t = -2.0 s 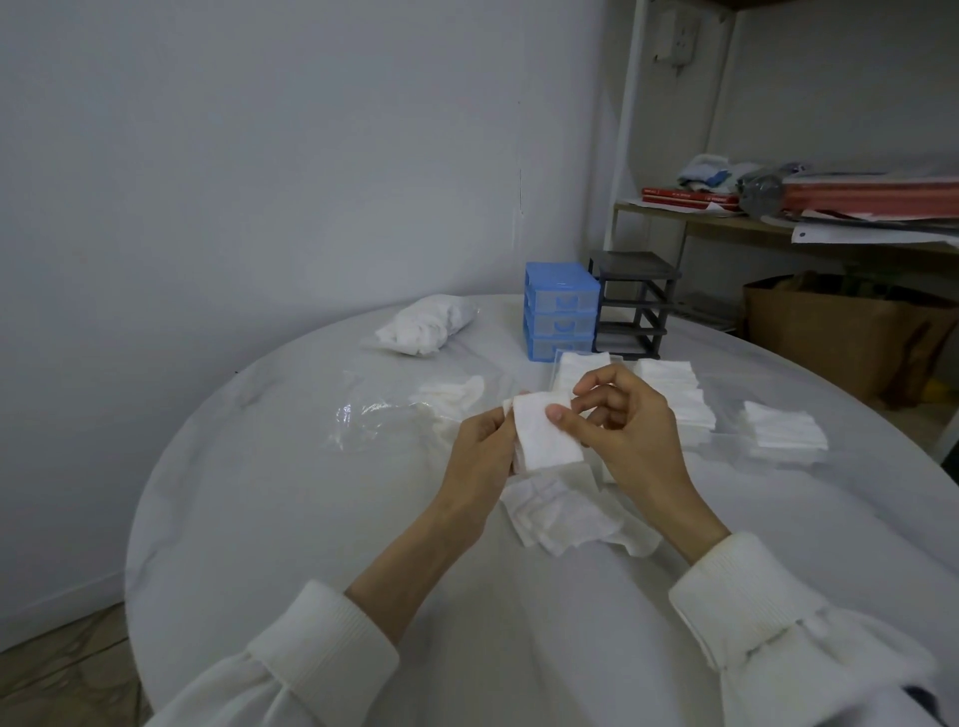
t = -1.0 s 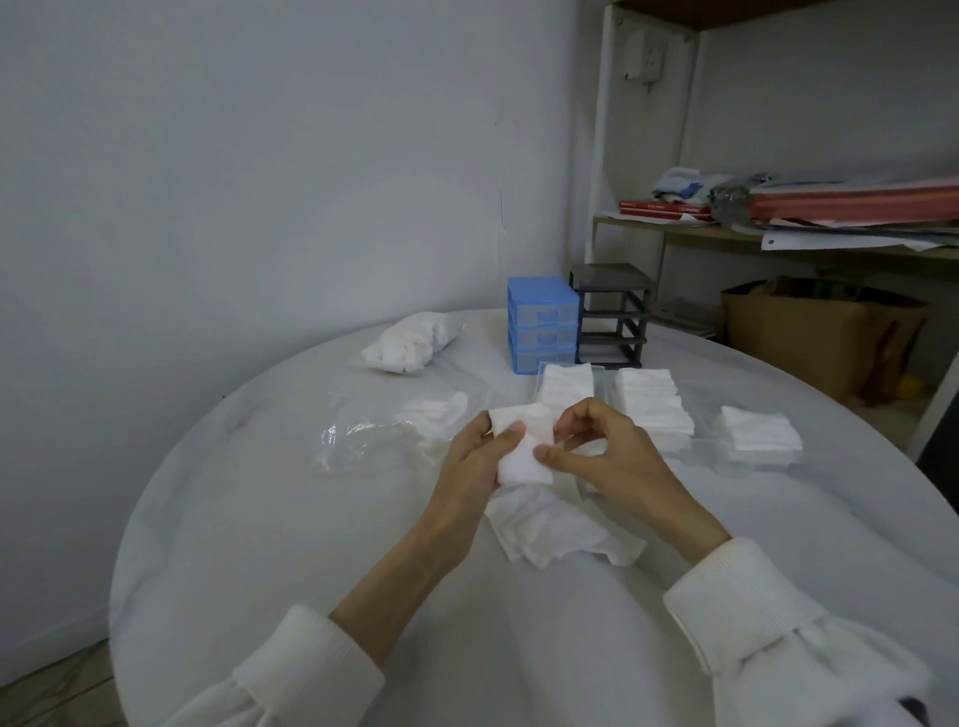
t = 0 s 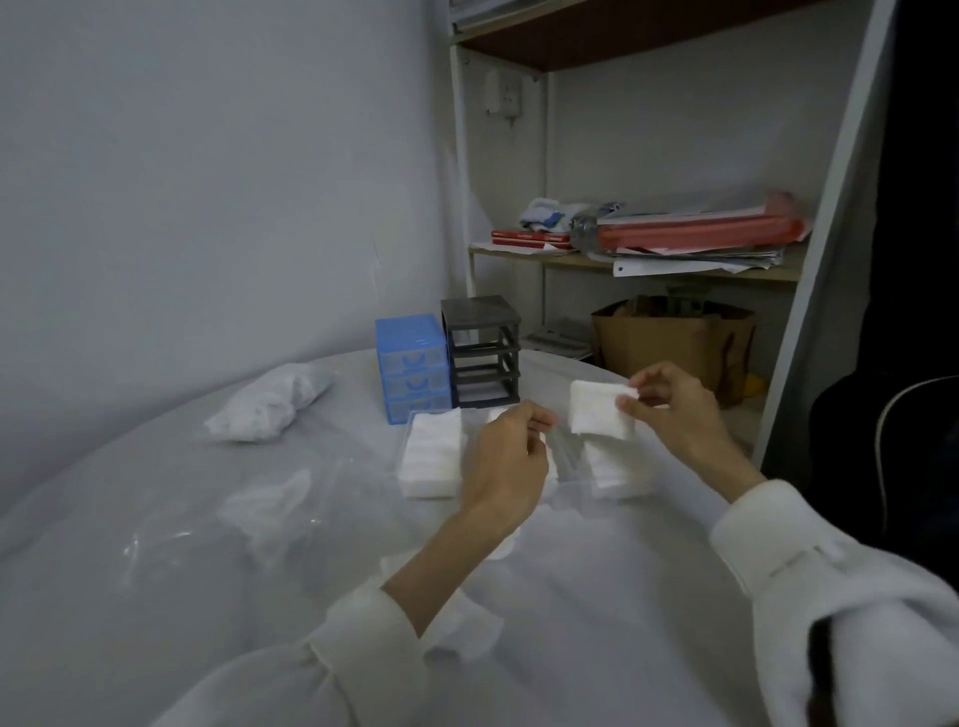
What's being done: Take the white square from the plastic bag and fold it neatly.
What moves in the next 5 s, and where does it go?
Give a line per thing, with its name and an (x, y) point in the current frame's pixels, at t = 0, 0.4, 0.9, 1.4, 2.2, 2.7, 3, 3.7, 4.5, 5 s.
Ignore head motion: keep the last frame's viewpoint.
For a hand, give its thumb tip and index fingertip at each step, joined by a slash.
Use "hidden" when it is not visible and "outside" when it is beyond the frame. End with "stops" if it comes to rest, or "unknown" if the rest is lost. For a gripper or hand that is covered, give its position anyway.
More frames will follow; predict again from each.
stack of white cotton squares: (601, 409) (599, 426) (596, 439) (591, 440) (596, 458) stops
stack of white cotton squares: hidden hidden hidden hidden (475, 525) (443, 480) (452, 460) (438, 456) (403, 507) (397, 515)
loose white cotton squares: (450, 615) (450, 615) (450, 615) (450, 615) (430, 598) (415, 579) (421, 571) (401, 599) stops
left hand: (527, 434)/(553, 417) (559, 439)/(584, 410) (572, 448)/(584, 423) (559, 454)/(577, 416) (406, 563)/(423, 527) (396, 533)/(404, 500) (406, 527)/(395, 486) (338, 493)/(336, 491) (359, 489)/(376, 487) (354, 489)/(377, 483)
right hand: (617, 397)/(628, 385) (609, 407)/(603, 405) (607, 420)/(592, 425) (600, 437)/(580, 429) (492, 516)/(485, 515) (452, 481)/(441, 476) (467, 471)/(454, 468) (457, 467)/(437, 464) (410, 527)/(400, 495) (400, 536)/(392, 500)

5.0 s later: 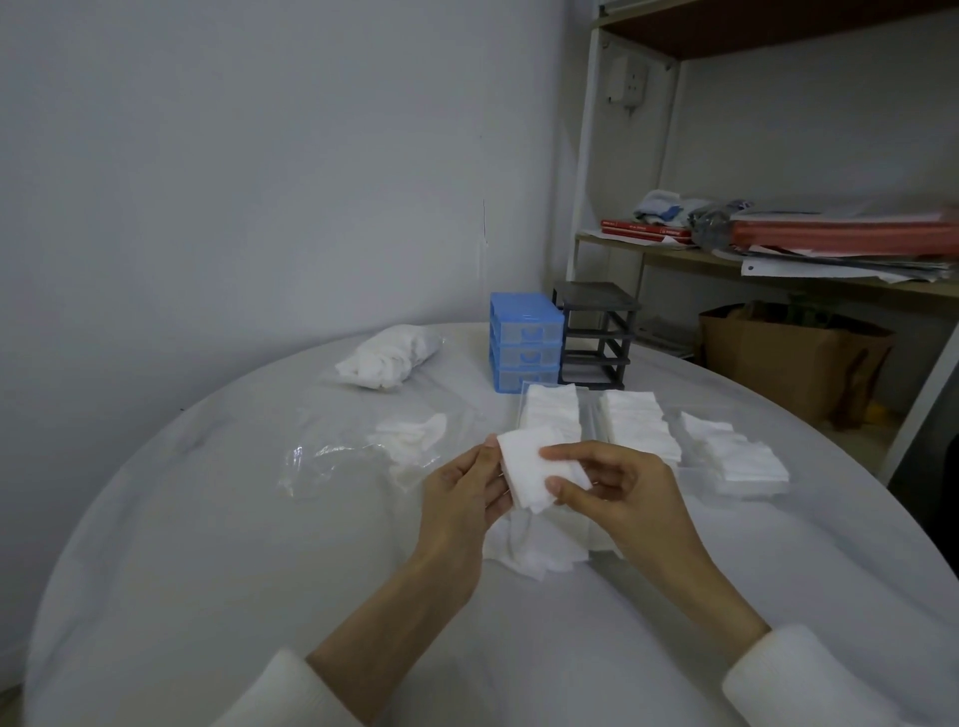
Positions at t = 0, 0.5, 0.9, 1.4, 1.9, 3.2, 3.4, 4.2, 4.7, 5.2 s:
stack of white cotton squares: (539, 466) (535, 466) (542, 454) (531, 465) (537, 465) (539, 473) (540, 473) (493, 439) (492, 446) (546, 481)
white cotton square: hidden hidden hidden hidden hidden hidden hidden (565, 532) (563, 483) (549, 480)
left hand: (497, 437)/(518, 435) (513, 448)/(523, 439) (502, 447)/(517, 440) (504, 449)/(528, 441) (510, 443)/(540, 439) (522, 453)/(513, 429) (514, 454)/(515, 450) (467, 442)/(496, 409) (473, 448)/(496, 423) (522, 485)/(539, 451)
right hand: (543, 485)/(542, 450) (560, 469)/(547, 445) (600, 444)/(592, 449) (546, 475)/(539, 459) (551, 475)/(542, 462) (554, 474)/(550, 458) (556, 475)/(556, 465) (557, 555)/(542, 513) (567, 473)/(571, 479) (549, 488)/(546, 465)

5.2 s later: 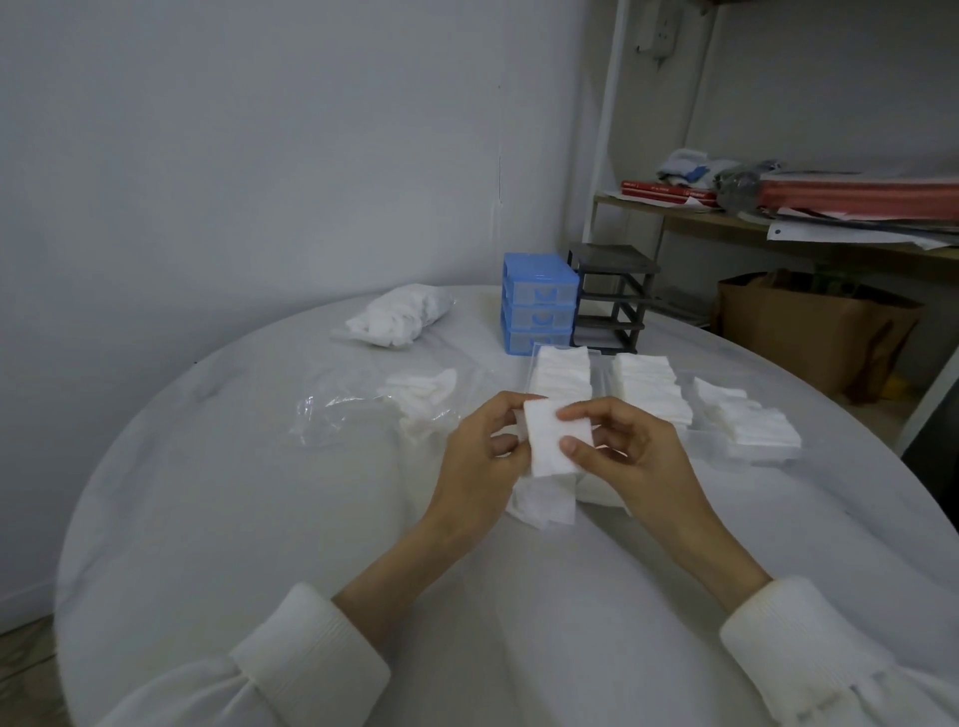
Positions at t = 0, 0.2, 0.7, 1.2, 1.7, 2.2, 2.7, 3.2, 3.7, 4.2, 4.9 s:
stack of white cotton squares: (554, 436) (559, 434) (559, 434) (557, 429) (551, 435) (515, 423) (510, 422) (512, 413) (515, 431) (553, 458) (555, 462)
loose white cotton squares: (542, 502) (542, 502) (542, 502) (542, 502) (542, 502) (542, 502) (530, 492) (547, 449) (565, 418) (565, 433) (567, 438)
left hand: (530, 441)/(548, 407) (531, 434)/(554, 398) (523, 430)/(553, 385) (553, 432)/(549, 376) (536, 427)/(539, 427) (493, 421)/(515, 399) (488, 422)/(509, 401) (491, 424)/(513, 399) (507, 412)/(533, 408) (545, 420)/(554, 436) (549, 433)/(553, 436)
right hand: (557, 443)/(556, 419) (558, 440)/(558, 405) (556, 443)/(558, 402) (557, 438)/(557, 401) (560, 440)/(554, 412) (559, 479)/(541, 460) (557, 486)/(534, 476) (576, 436)/(573, 434) (602, 416)/(602, 417) (595, 418)/(580, 425) (598, 423)/(577, 432)

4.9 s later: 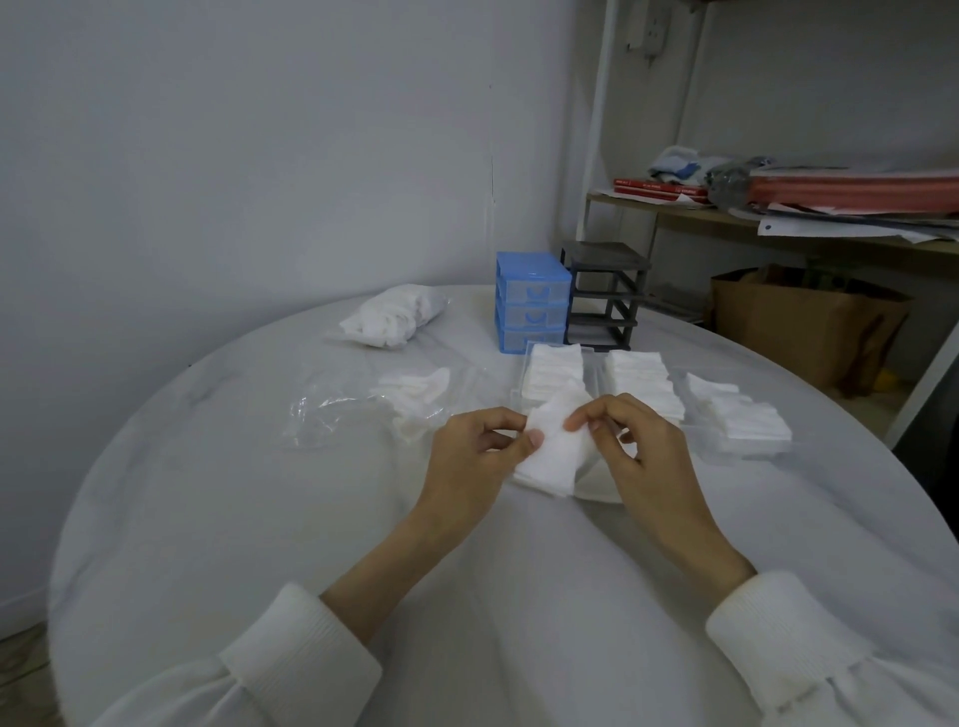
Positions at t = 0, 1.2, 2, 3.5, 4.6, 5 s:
stack of white cotton squares: (547, 459) (553, 446) (511, 435) (544, 433) (537, 430) (512, 423)
loose white cotton squares: (556, 435) (587, 371) (557, 416) (545, 427) hidden hidden
left hand: (541, 430)/(545, 433) (547, 438)/(559, 428) (512, 436)/(521, 401) (531, 424)/(543, 403) (534, 434)/(543, 409) (504, 430)/(516, 404)
right hand: (590, 419)/(568, 429) (565, 424)/(586, 363) (566, 426)/(568, 406) (547, 438)/(543, 411) (582, 433)/(565, 415) (577, 495)/(568, 452)

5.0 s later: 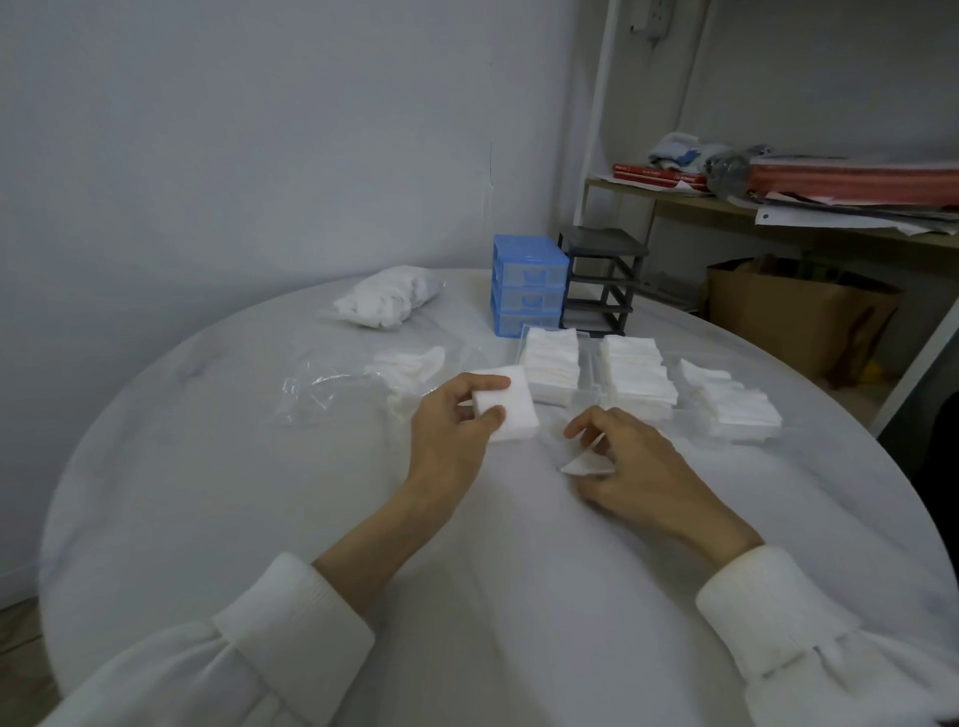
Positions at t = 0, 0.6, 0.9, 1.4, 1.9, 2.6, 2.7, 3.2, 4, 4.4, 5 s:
stack of white cotton squares: (506, 403) (515, 408) (531, 423) (553, 417) (554, 417) (546, 413) (547, 413) (579, 411) (729, 352) (718, 359) (711, 368)
white cotton square: (589, 462) (574, 415) (566, 404) (558, 409) (554, 414) hidden hidden hidden hidden hidden hidden
left hand: (499, 411)/(511, 385) (511, 415)/(520, 389) (542, 429)/(539, 389) (554, 429)/(556, 381) (536, 405)/(554, 386) (525, 401)/(528, 351) (530, 398)/(522, 354) (562, 412)/(575, 392) (666, 341)/(698, 325) (684, 357)/(708, 340) (707, 376)/(707, 349)
right hand: (569, 476)/(561, 433) (571, 413)/(600, 407) (567, 403)/(602, 408) (557, 408)/(590, 414) (555, 412)/(582, 401) (549, 418)/(548, 402) (550, 418)/(549, 401) (581, 411)/(584, 380) (746, 338)/(756, 323) (723, 346)/(730, 341) (713, 369)/(698, 351)

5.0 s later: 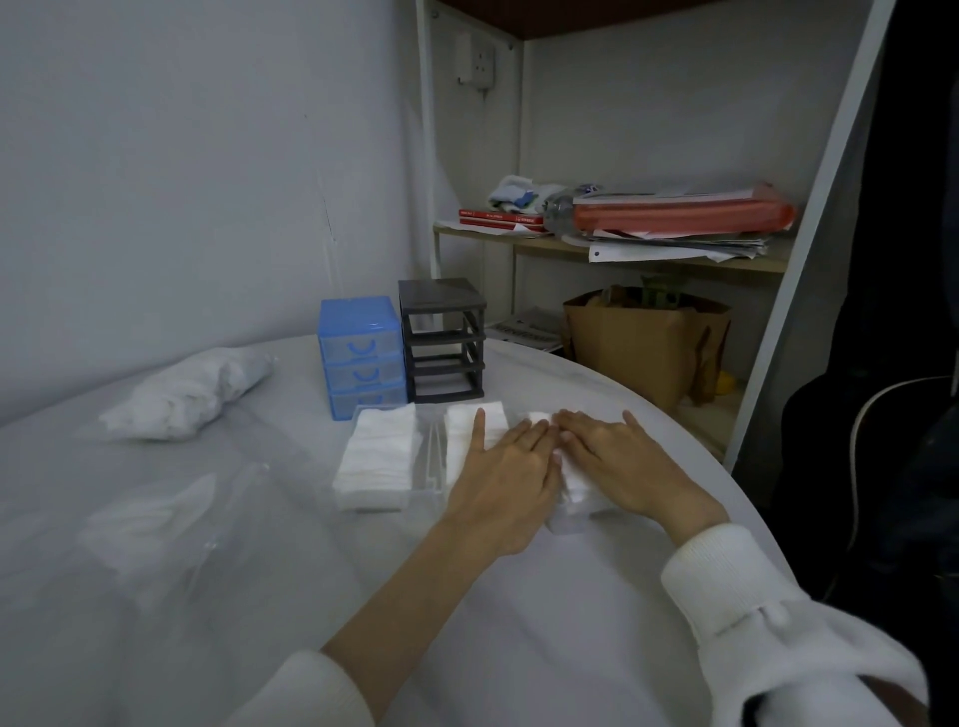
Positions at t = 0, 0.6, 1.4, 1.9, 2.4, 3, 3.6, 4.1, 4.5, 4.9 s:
clear plastic bag: (112, 546) (112, 546) (112, 546) (112, 546) (112, 546) (150, 567) (100, 599) (136, 574) (64, 570) (64, 570)
crumpled wad of white cotton squares: (150, 531) (150, 531) (150, 531) (150, 531) (150, 531) (160, 567) (172, 550) (269, 551) (355, 576) (422, 582)
left hand: (554, 444)/(555, 408) (517, 425)/(547, 387) (511, 433)/(495, 395) (480, 413)/(485, 378) (161, 468)/(206, 437) (84, 597)/(144, 516) (167, 607)/(180, 500) (172, 589)/(164, 469) (208, 575)/(255, 461) (378, 556)/(409, 496)
right hand: (564, 429)/(551, 406) (589, 420)/(559, 394) (541, 435)/(534, 400) (520, 423)/(504, 380) (328, 510)/(295, 497) (183, 598)/(194, 510) (161, 548)/(179, 506) (267, 567)/(272, 521) (343, 542)/(364, 507) (447, 506)/(447, 512)

